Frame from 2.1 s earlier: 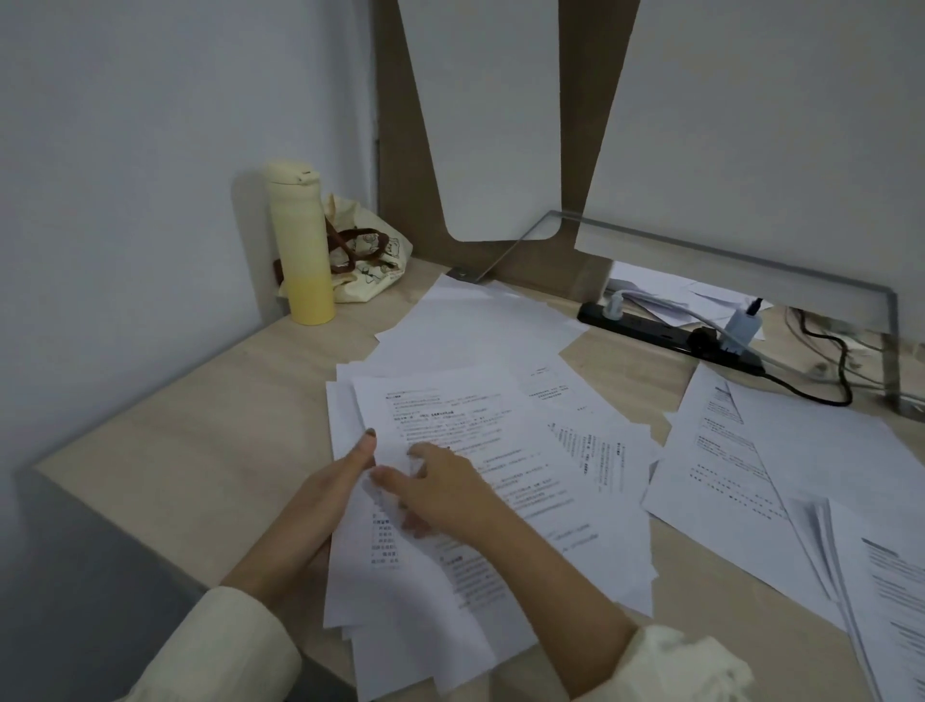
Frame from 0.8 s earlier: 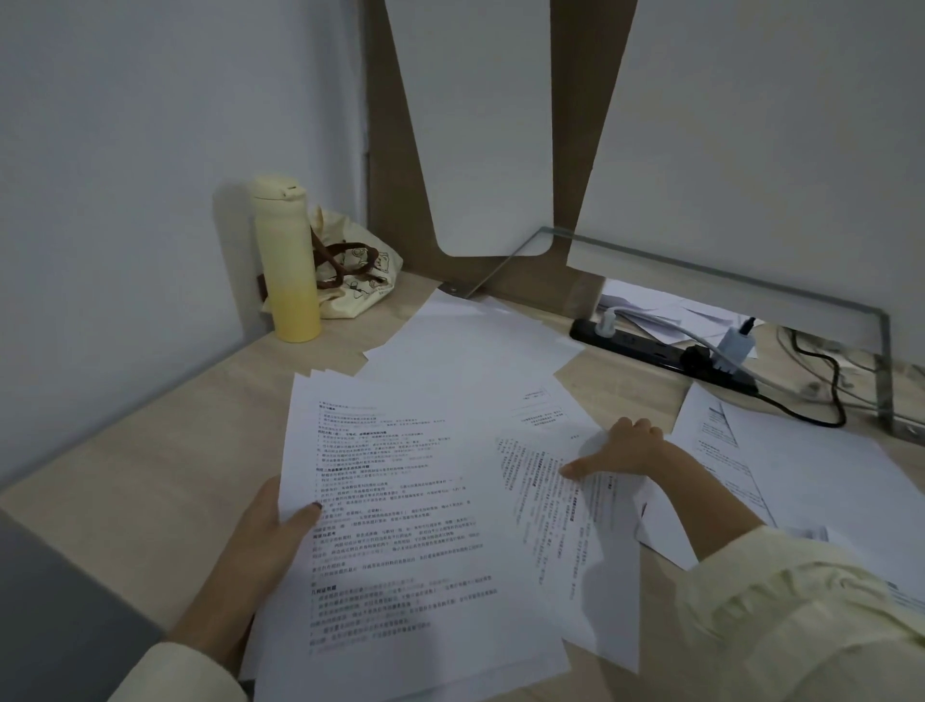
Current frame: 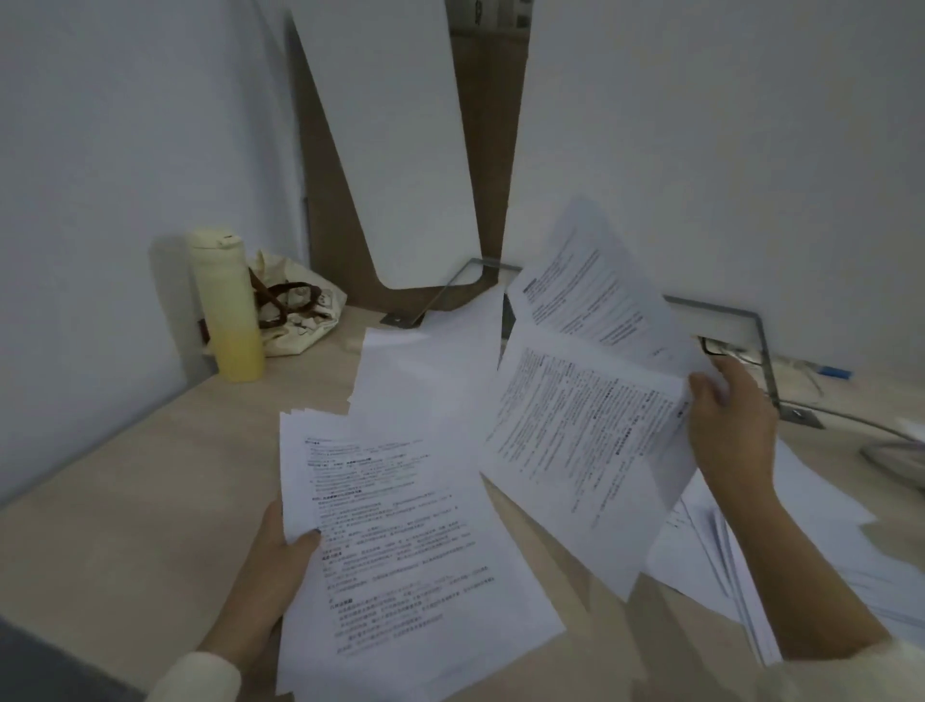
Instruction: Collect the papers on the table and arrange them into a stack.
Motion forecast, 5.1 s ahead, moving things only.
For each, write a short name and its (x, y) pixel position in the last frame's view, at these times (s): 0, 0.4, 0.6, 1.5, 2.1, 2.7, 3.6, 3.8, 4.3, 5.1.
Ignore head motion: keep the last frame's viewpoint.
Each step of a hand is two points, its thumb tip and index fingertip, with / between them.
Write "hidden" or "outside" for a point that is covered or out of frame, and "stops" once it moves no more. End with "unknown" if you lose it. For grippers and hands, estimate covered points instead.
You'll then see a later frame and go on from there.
stack of printed papers: (397, 557) (409, 555) (399, 575) (379, 650) (374, 651) (376, 650) (364, 657) (362, 657) (365, 655) (357, 662)
bunch of printed sheets: (593, 398) (608, 337) (526, 397) (455, 519) (450, 515) (454, 516) (455, 526) (452, 525) (441, 524) (444, 536)
left hand: (342, 522)/(345, 481) (334, 537)/(352, 500) (352, 514)/(364, 500) (329, 513)/(346, 509) (338, 532)/(347, 510) (340, 531)/(353, 510) (344, 535)/(355, 512) (346, 536)/(356, 510) (341, 535)/(353, 515) (343, 528)/(357, 519)
right hand: (708, 374)/(695, 364) (753, 387)/(745, 369) (657, 443)/(646, 422) (610, 524)/(604, 498) (586, 512)/(569, 477) (585, 521)/(579, 517) (516, 588)/(497, 571) (526, 578)/(509, 554) (557, 512)/(564, 510) (562, 535)/(569, 544)

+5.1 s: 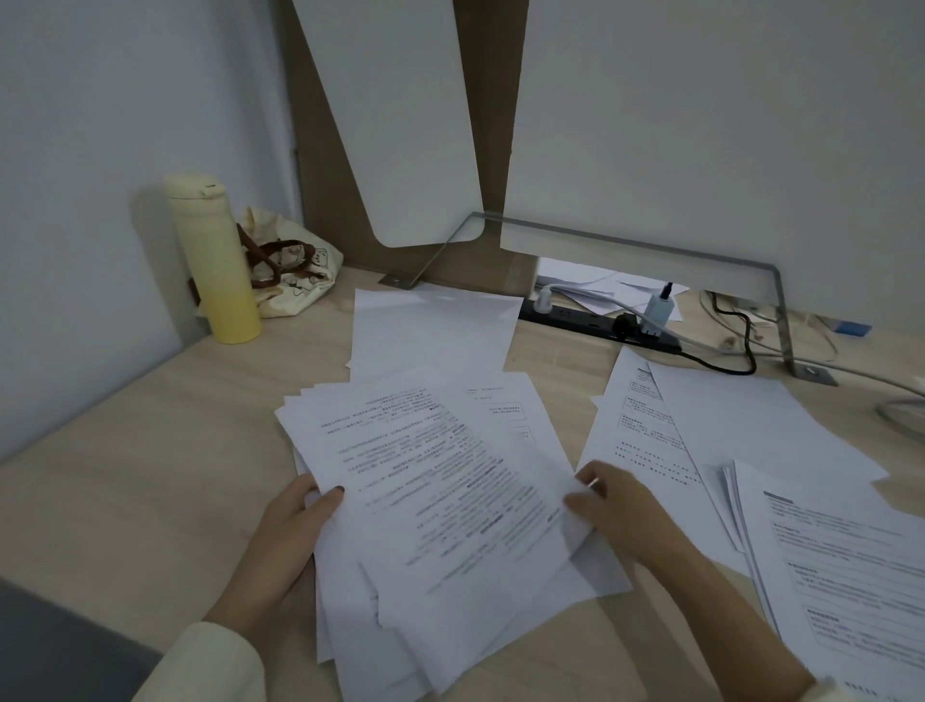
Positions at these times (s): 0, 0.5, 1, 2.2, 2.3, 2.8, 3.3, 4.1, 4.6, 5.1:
stack of printed papers: (361, 615) (339, 496) (334, 444) (434, 457) (431, 400) (483, 319) (477, 339) (484, 365) (493, 394) (492, 375)
bunch of printed sheets: (448, 492) (492, 486) (436, 507) hidden hidden hidden hidden hidden hidden hidden
left hand: (344, 486)/(358, 477) (336, 448)/(354, 442) (360, 480)/(358, 513) (348, 441)/(341, 390) (340, 407)/(337, 352) (414, 304)/(402, 264) (409, 317)/(381, 266) (424, 348)/(395, 302) (440, 358)/(412, 311) (413, 333)/(403, 292)
right hand: (570, 492)/(577, 501) (582, 372)/(562, 357) (406, 361)/(382, 338) (507, 432)/(514, 404) (524, 406)/(510, 374) (571, 336)/(551, 305) (580, 351)/(561, 323) (594, 307)/(580, 284) (687, 140)/(622, 228) (611, 353)/(589, 325)

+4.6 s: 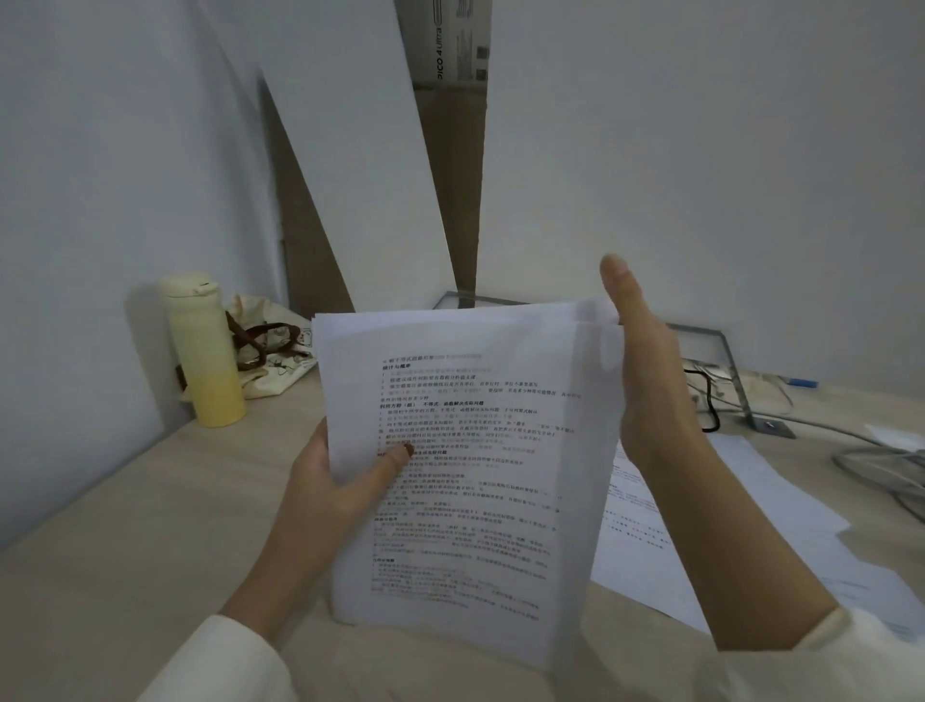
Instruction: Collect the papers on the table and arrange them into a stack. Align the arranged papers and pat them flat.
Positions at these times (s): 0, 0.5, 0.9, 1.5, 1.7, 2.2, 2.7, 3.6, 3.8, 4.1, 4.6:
stack of printed papers: (470, 470) (468, 452) (485, 459) (757, 619) (834, 691) outside outside (463, 626) (475, 608) stops
left hand: (414, 448)/(389, 405) (390, 430)/(380, 392) (416, 484)/(417, 457) (718, 566)/(714, 534) (805, 641)/(824, 634) (776, 651)/(786, 658) outside/(875, 671) (432, 612)/(425, 561) (393, 563)/(379, 559) (386, 448)/(358, 421) (391, 454)/(373, 426)
right hand: (607, 263)/(569, 323) (568, 435)/(548, 408) (567, 498)/(545, 482) (907, 586)/(894, 597) outside outside outside (575, 617)/(593, 653) (603, 533)/(610, 564) (537, 470)/(539, 459) (466, 433)/(469, 429)

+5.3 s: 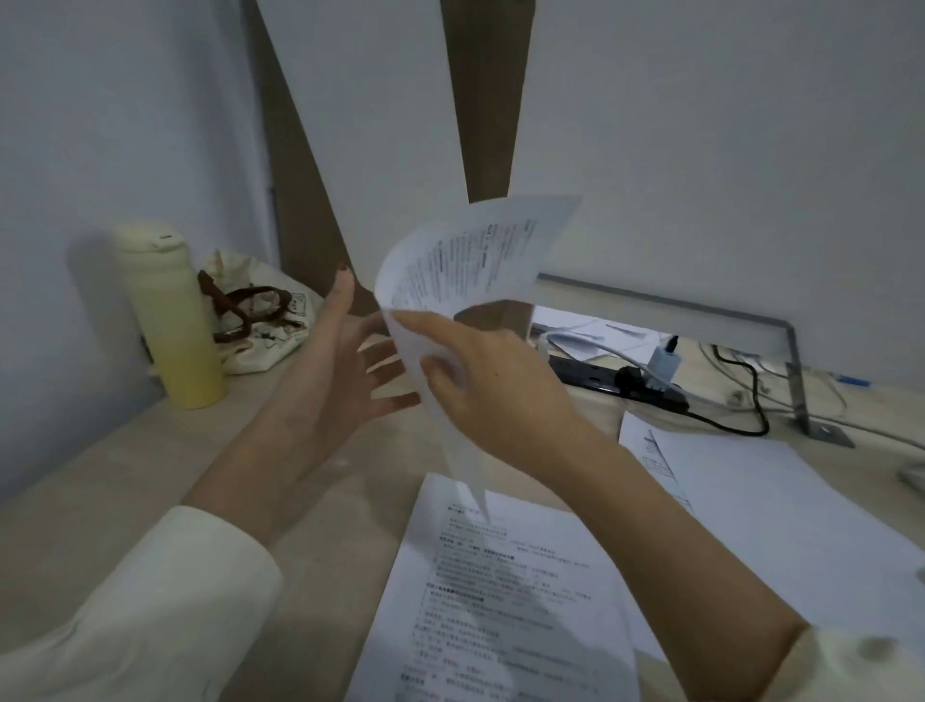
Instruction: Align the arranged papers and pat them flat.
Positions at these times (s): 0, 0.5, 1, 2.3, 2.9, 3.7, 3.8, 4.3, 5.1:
stack of printed papers: (499, 601) (499, 601) (499, 601) (499, 601) (465, 682) (448, 701) (434, 695) (549, 579) (549, 579)
bunch of blank-backed sheets: (448, 304) (447, 435) (482, 474) (541, 654) (480, 668) hidden hidden hidden hidden
blank-backed printed sheet: (795, 536) (795, 536) (795, 536) (795, 536) (795, 536) (785, 537) (788, 538) (716, 420) (654, 530)
left hand: (354, 276)/(424, 305) (369, 435)/(390, 415) (396, 515)/(426, 493) (443, 664)/(464, 652) (362, 664)/(396, 602) outside/(504, 594) outside/(491, 584) (573, 622)/(559, 560) (693, 559)/(610, 517)
right hand: (425, 340)/(390, 286) (579, 426)/(579, 383) (624, 543)/(598, 522) (640, 609)/(621, 601) (580, 657)/(571, 615) (800, 637)/(786, 619) (820, 631)/(795, 614) outside/(907, 562) (847, 641)/(834, 632)

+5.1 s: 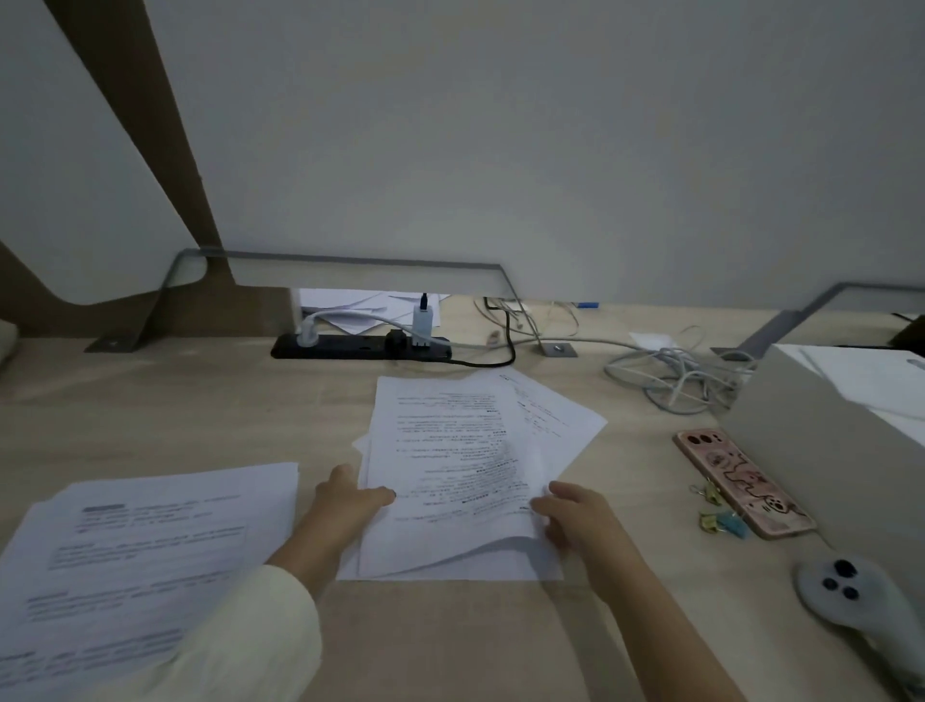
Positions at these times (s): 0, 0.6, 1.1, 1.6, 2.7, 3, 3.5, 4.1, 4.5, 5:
stack of printed papers: (144, 564) (144, 564) (144, 564) (144, 564) (144, 564) (144, 564) (144, 564) (144, 564) (144, 564) outside
blank-backed printed sheet: (448, 470) (494, 432) (468, 319) (466, 476) (354, 417) (393, 465) (465, 511) (443, 486) (68, 632) outside
printed sheet: (484, 564) (484, 564) (484, 564) (484, 564) (289, 546) (330, 606) hidden hidden hidden hidden
printed sheet: (556, 412) (556, 412) (556, 412) (556, 412) (506, 473) (543, 527) hidden hidden hidden hidden
left hand: (407, 485)/(357, 472) (443, 416)/(423, 319) (401, 278)/(418, 281) (397, 461)/(380, 444) (291, 423)/(288, 398) (342, 480)/(332, 449) (420, 483)/(398, 473) (365, 446)/(376, 440) (7, 525)/(34, 504) outside
right hand: (526, 507)/(526, 504) (574, 427)/(557, 416) (586, 356)/(613, 355) (535, 482)/(538, 498) (549, 491)/(521, 470) (567, 505)/(542, 460) (568, 499)/(571, 489) (519, 457)/(506, 439) (293, 515)/(271, 495) (256, 607)/(251, 566)

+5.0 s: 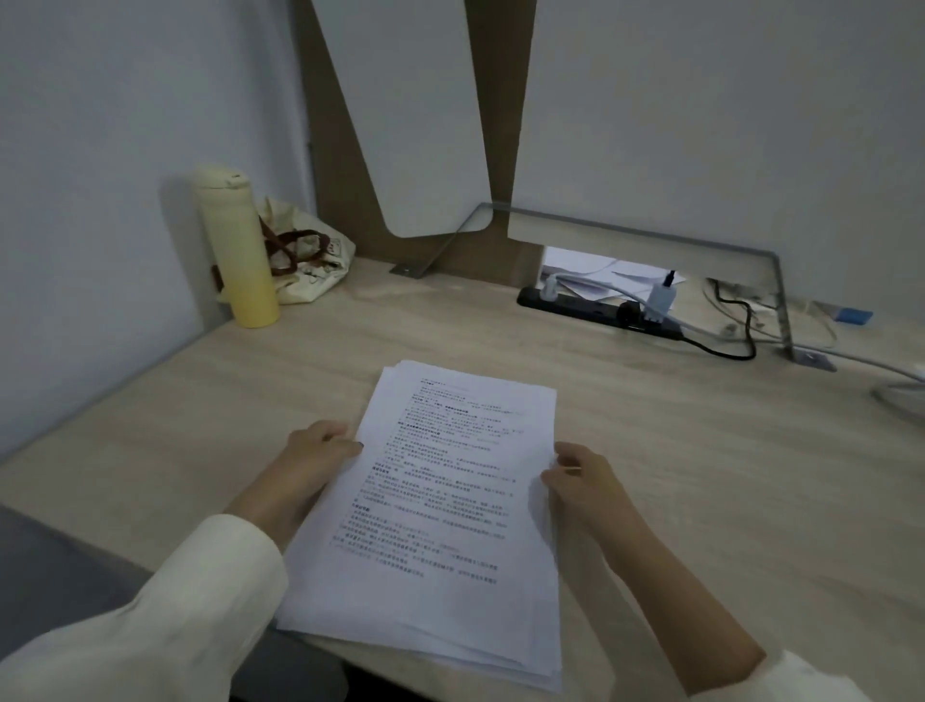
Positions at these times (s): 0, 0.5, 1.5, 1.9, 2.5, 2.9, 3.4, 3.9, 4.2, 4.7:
stack of printed papers: (441, 507) (461, 502) (502, 453) (531, 312) (542, 319) (566, 319) (559, 327) (571, 335) (572, 350) (622, 312)
left hand: (364, 443)/(356, 428) (375, 450)/(369, 457) (424, 398)/(424, 373) (451, 300)/(427, 251) (454, 302)/(451, 259) (480, 335)/(484, 315) (487, 382)/(493, 367) (486, 420)/(497, 401) (503, 352)/(498, 332) (643, 190)/(621, 185)
right hand: (546, 476)/(535, 449) (569, 472)/(588, 465) (555, 443)/(541, 419) (585, 352)/(568, 319) (597, 340)/(584, 311) (604, 350)/(589, 336) (590, 396)/(583, 376) (574, 448)/(572, 418) (635, 367)/(615, 349) (675, 313)/(639, 312)

